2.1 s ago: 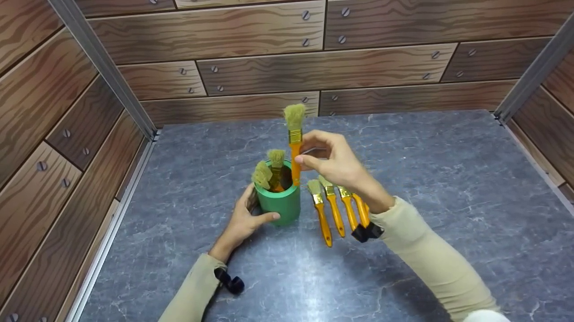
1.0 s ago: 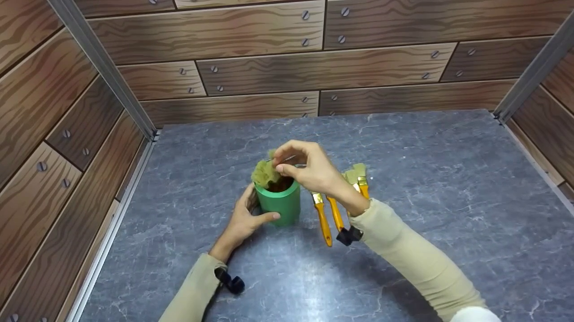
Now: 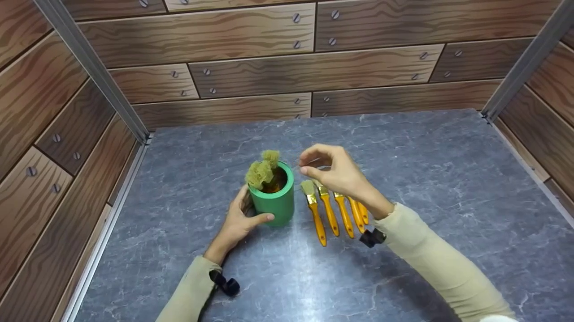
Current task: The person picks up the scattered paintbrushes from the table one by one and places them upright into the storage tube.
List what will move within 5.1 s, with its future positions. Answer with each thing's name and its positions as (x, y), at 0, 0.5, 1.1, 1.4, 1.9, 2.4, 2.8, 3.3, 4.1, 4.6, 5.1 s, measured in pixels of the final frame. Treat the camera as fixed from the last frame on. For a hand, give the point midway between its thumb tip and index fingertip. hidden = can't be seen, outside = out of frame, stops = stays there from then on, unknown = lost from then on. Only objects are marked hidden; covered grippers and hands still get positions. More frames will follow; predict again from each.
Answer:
orange-handled paintbrush: (363, 211) (363, 211) (363, 211) (363, 211) (359, 194) (360, 193) (360, 192) (361, 189) (348, 164) (325, 154) (304, 150)
right hand: (307, 171) (330, 178) (349, 186) (356, 190) (363, 197) (365, 199) (366, 199) (367, 196) (355, 177) (332, 169) (312, 165)

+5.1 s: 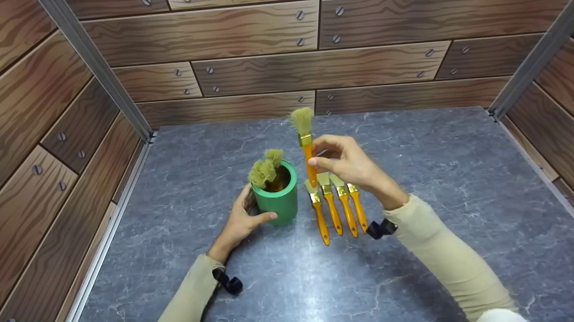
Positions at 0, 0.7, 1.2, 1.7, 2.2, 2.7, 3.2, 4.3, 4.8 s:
orange-handled paintbrush: (308, 148) (284, 151) (272, 154) (266, 178) (266, 178) (266, 178) (266, 178) hidden hidden
right hand: (315, 163) (293, 165) (281, 167) (278, 171) (290, 170) (317, 174) (339, 187) (364, 207) (364, 208)

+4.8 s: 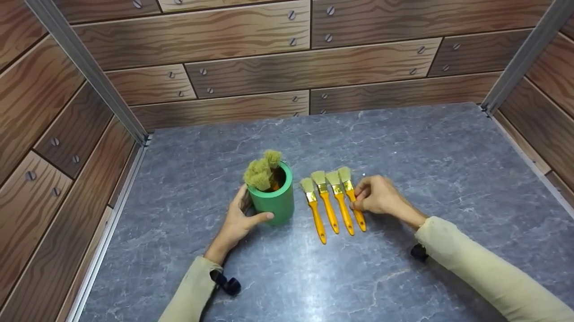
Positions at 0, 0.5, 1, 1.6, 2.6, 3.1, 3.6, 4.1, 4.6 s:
orange-handled paintbrush: (353, 199) (352, 197) (345, 179) (333, 158) (302, 145) (287, 145) (275, 149) (273, 162) (270, 180)
right hand: (360, 205) (359, 202) (354, 189) (340, 172) (310, 160) (294, 161) (282, 165) (282, 176) (284, 176)

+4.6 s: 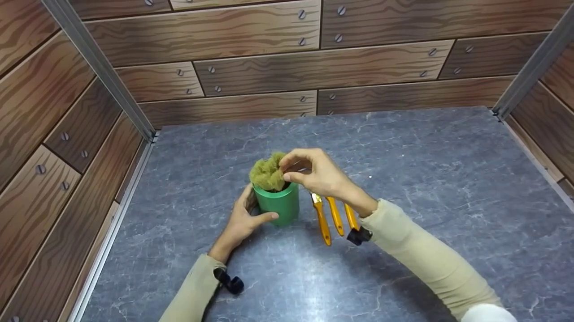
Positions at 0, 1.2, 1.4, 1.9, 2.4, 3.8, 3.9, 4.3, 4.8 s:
orange-handled paintbrush: (350, 212) (350, 212) (350, 212) (349, 206) (349, 206) (340, 187) (338, 181) (329, 168) (316, 158)
right hand: (290, 177) (334, 190) (342, 196) (352, 210) (354, 212) (348, 196) (346, 193) (337, 181) (324, 173)

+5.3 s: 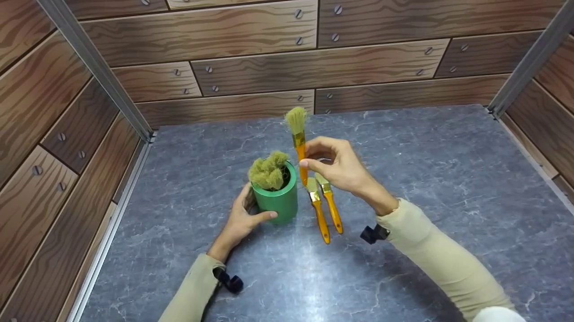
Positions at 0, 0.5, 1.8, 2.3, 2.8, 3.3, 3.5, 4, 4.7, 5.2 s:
orange-handled paintbrush: (300, 148) (290, 143) (277, 168) (277, 168) hidden hidden hidden hidden hidden hidden
orange-handled paintbrush: (331, 202) (331, 202) (331, 202) (331, 202) (330, 202) (329, 202) (330, 201) (329, 198) (322, 173) (313, 154)
right hand: (308, 164) (297, 160) (308, 174) (323, 189) (335, 204) (338, 208) (338, 208) (337, 207) (330, 184) (319, 168)

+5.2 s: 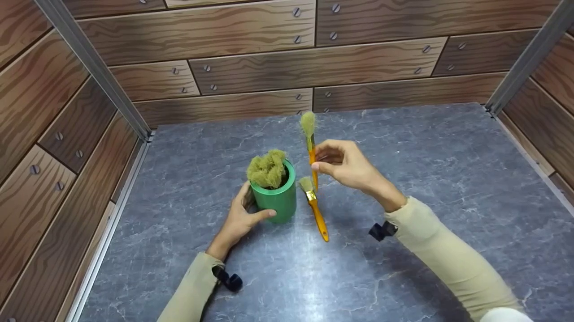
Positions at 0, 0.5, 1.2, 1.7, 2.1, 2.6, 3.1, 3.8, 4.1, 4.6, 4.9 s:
orange-handled paintbrush: (311, 152) (300, 143) (285, 139) (279, 158) stops
orange-handled paintbrush: (316, 209) (316, 209) (316, 209) (316, 209) (316, 209) (316, 209) (316, 209) (316, 209) (315, 209) (315, 207) (315, 193)
right hand: (318, 167) (307, 159) (291, 152) (292, 154) (297, 154) (302, 165) (317, 192) (323, 212) (323, 213) (323, 210) (325, 197)

